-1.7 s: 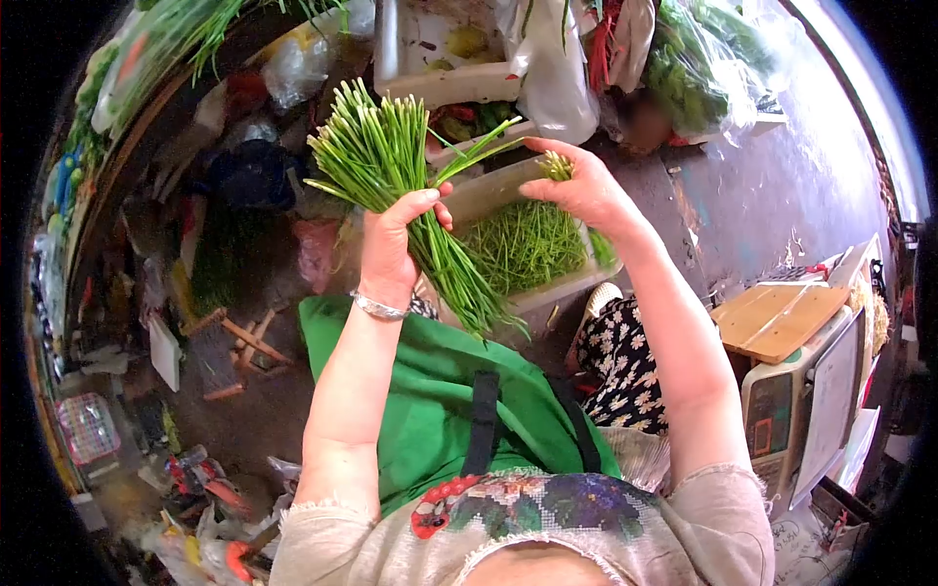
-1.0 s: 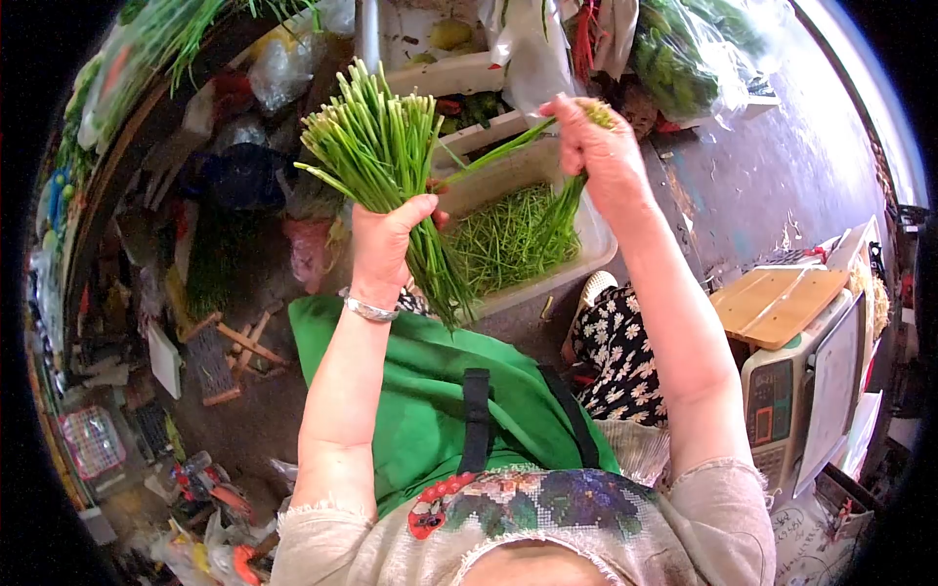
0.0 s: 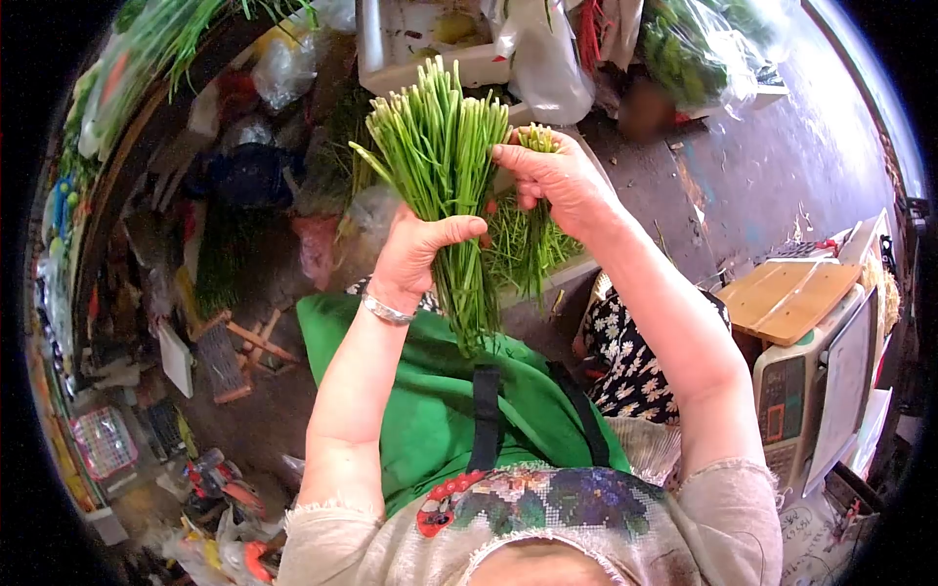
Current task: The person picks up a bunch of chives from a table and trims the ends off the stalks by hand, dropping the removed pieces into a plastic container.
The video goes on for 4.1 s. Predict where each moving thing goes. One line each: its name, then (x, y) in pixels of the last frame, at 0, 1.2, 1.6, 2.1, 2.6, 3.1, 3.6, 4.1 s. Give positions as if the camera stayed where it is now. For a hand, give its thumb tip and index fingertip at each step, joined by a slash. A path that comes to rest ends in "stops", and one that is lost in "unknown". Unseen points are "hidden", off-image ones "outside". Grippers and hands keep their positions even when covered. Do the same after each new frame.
large bunch of chives: (446, 198) (426, 192) (436, 195) (427, 194) (440, 195) (415, 191) (434, 191) hidden
small bunch of chives: (538, 205) (535, 211) (543, 204) (597, 149) (568, 182) (592, 176) (548, 186) (575, 175)
left hand: (482, 224)/(473, 177) (453, 206)/(449, 173) (463, 207)/(457, 170) (457, 207)/(451, 172) (467, 214)/(462, 178) (447, 203)/(438, 170) (467, 206)/(454, 168) unknown
right hand: (499, 147)/(496, 147) (516, 131)/(500, 143) (498, 147)/(500, 147) (610, 78)/(599, 80) (518, 129)/(524, 131) (526, 137)/(539, 121) (528, 118)/(520, 135) (538, 109)/(538, 117)

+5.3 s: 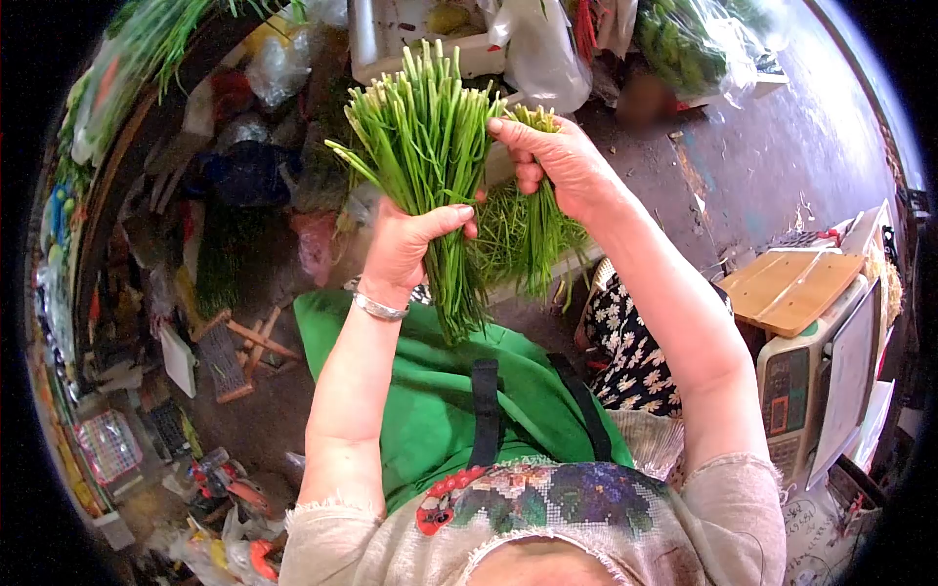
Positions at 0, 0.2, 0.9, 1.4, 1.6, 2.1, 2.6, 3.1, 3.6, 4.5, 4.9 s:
large bunch of chives: (434, 185) (417, 182) (400, 184) (424, 186) (431, 188) (405, 184) (379, 184) (416, 185) (417, 185) (416, 184) (406, 190)
small bunch of chives: (542, 196) (550, 190) (593, 148) (555, 182) (555, 183) (612, 136) (626, 162) (523, 190) (586, 145) (549, 176) (562, 164)
left hand: (468, 210)/(464, 174) (454, 197)/(442, 165) (430, 189)/(419, 162) (452, 200)/(443, 168) (463, 207)/(452, 172) (435, 195)/(428, 163) (402, 183)/(403, 163) (442, 195)/(434, 163) (442, 198)/(444, 166) (445, 197)/(442, 171) (433, 194)/(434, 173)
right hand: (498, 123)/(509, 138) (511, 127)/(526, 138) (590, 75)/(577, 72) (515, 118)/(496, 113) (507, 123)/(500, 129) (595, 63)/(593, 67) (557, 141)/(568, 130) (490, 133)/(481, 134) (568, 76)/(556, 68) (526, 105)/(524, 112) (550, 89)/(547, 100)

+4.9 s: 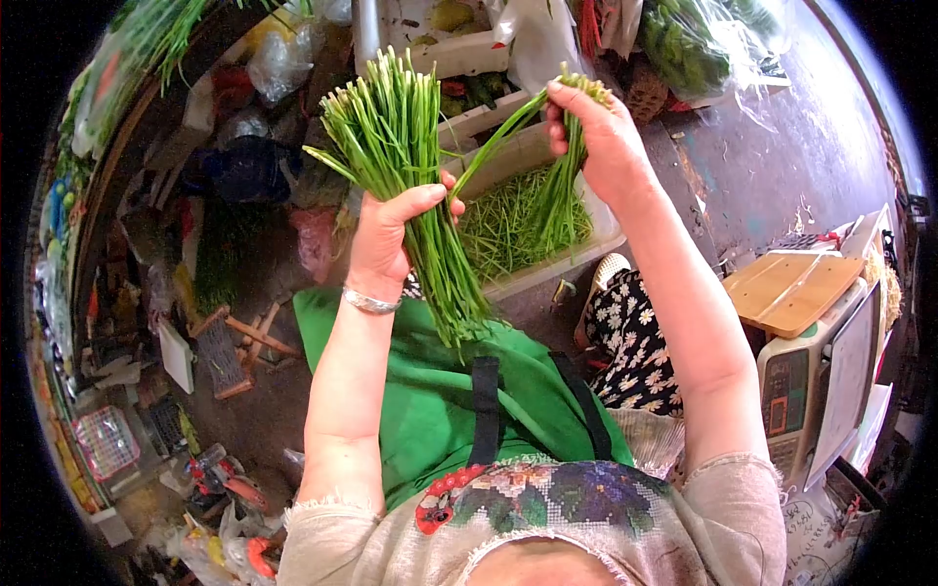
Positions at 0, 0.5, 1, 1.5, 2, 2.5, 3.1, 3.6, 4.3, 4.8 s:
large bunch of chives: (410, 185) (387, 184) (422, 182) (455, 192) (434, 183) (435, 181) (426, 179) (430, 180) (420, 183) (426, 178)
small bunch of chives: (567, 161) (603, 147) (567, 169) (552, 196) (552, 190) (544, 194) (551, 188) (560, 174) (593, 142) (562, 184)
left hand: (438, 189)/(439, 168) (410, 181)/(409, 160) (455, 187)/(446, 164) (484, 210)/(479, 168) (468, 194)/(456, 160) (471, 196)/(451, 154) (464, 196)/(447, 161) (465, 193)/(450, 161) (447, 193)/(438, 165) (452, 195)/(447, 164)
right hand: (557, 86)/(554, 97) (614, 65)/(616, 68) (555, 93)/(552, 94) (509, 119)/(516, 125) (517, 124)/(524, 128) (499, 134)/(504, 134) (520, 116)/(519, 122) (533, 100)/(535, 99) (657, 46)/(635, 49) (526, 100)/(531, 105)

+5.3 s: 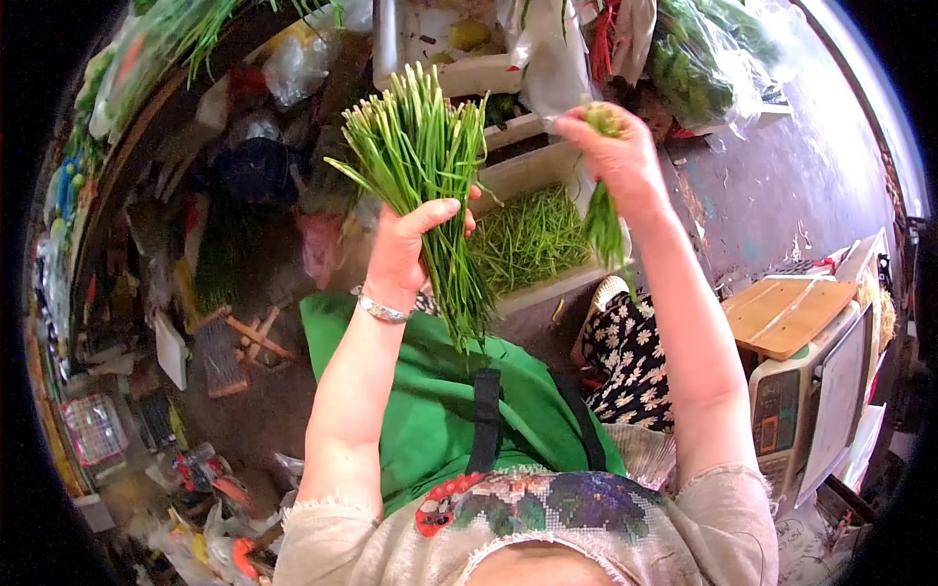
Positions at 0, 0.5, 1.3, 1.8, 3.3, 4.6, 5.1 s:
large bunch of chives: (435, 193) (432, 193) (429, 195) (438, 197) (449, 198) (423, 193) (454, 200)
small bunch of chives: (602, 185) (579, 206) (587, 210) (595, 184) (561, 214) (613, 152) (554, 218)
left hand: (454, 203)/(454, 171) (467, 209)/(454, 179) (449, 205)/(448, 184) (461, 210)/(457, 178) (479, 212)/(468, 179) (449, 205)/(445, 174) (479, 218)/(469, 182)
right hand: (560, 122)/(567, 121) (537, 140)/(548, 145) (530, 161)/(543, 168) (600, 100)/(596, 110) (529, 144)/(540, 156) (594, 99)/(594, 107) (522, 149)/(531, 157)

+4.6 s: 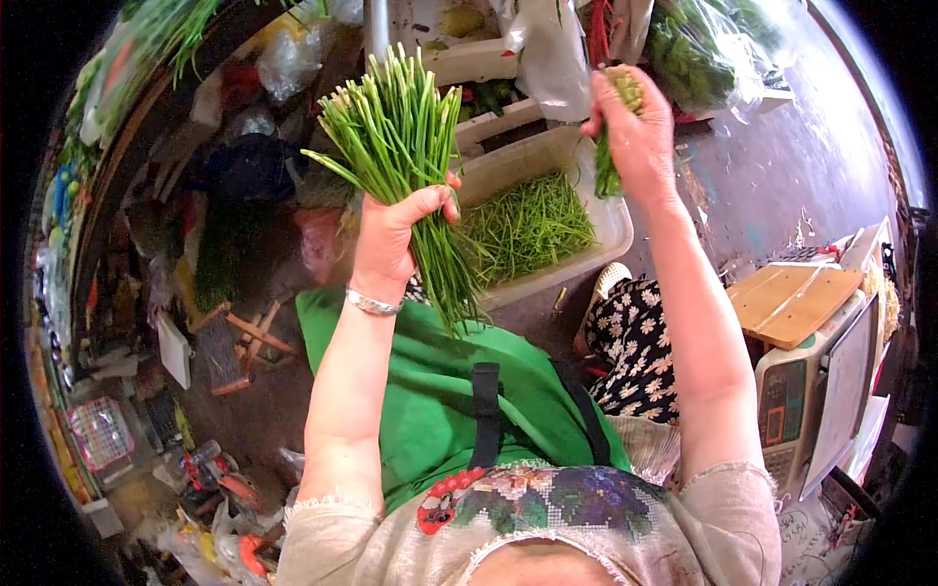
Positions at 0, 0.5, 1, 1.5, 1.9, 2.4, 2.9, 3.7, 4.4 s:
large bunch of chives: (415, 182) (447, 187) (415, 183) (436, 186) (432, 187) (447, 191) (463, 195) (457, 196) (412, 186)
small bunch of chives: (613, 135) (553, 204) (574, 183) (550, 184) (569, 179) (557, 178) (561, 200) (553, 208) (589, 170)
left hand: (443, 193)/(438, 161) (474, 206)/(464, 169) (448, 190)/(442, 162) (464, 199)/(458, 163) (459, 203)/(453, 163) (472, 205)/(470, 169) (486, 218)/(483, 181) (481, 210)/(473, 172) (441, 192)/(438, 178)
right hand: (592, 79)/(592, 88) (518, 133)/(528, 141) (574, 95)/(575, 109) (542, 106)/(530, 114) (523, 126)/(524, 126) (548, 105)/(540, 109) (531, 119)/(533, 126) (509, 135)/(516, 142) (572, 89)/(581, 112)

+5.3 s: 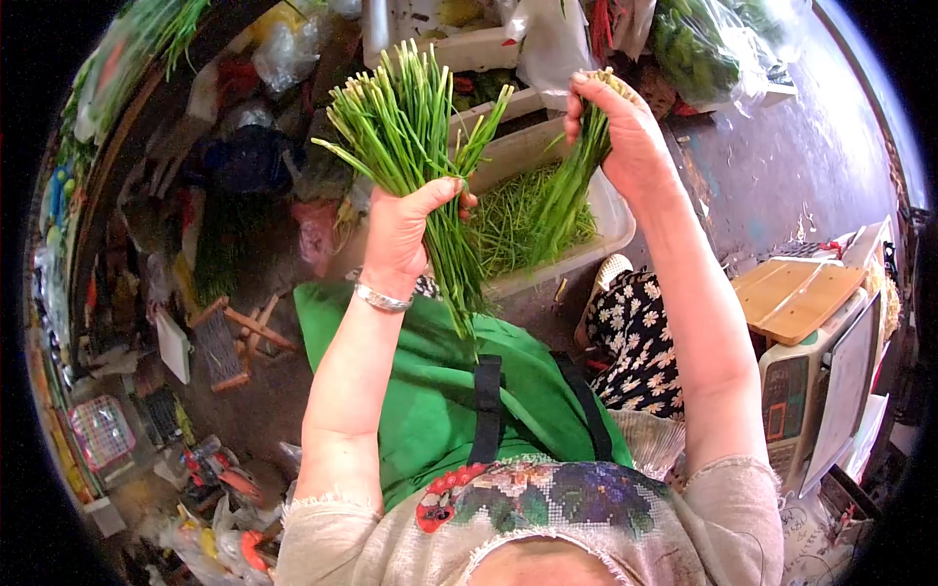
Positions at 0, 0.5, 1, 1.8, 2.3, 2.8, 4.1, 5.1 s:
large bunch of chives: (422, 176) (423, 173) (425, 171) (424, 167) (409, 173) (426, 175) (610, 151) (657, 119)
small bunch of chives: (582, 161) (557, 187) (554, 182) (588, 174) (599, 172) (584, 147) (784, 218) (735, 196)
left hand: (452, 185)/(446, 154) (461, 181)/(449, 152) (466, 187)/(452, 154) (466, 190)/(455, 161) (445, 182)/(435, 155) (456, 185)/(448, 165) (645, 165)/(646, 130) (681, 155)/(680, 117)
right hand: (582, 79)/(575, 89) (531, 118)/(536, 126) (528, 117)/(531, 123) (535, 123)/(539, 122) (542, 127)/(544, 116) (596, 69)/(582, 75) (837, 188)/(829, 185) (735, 124)/(735, 136)

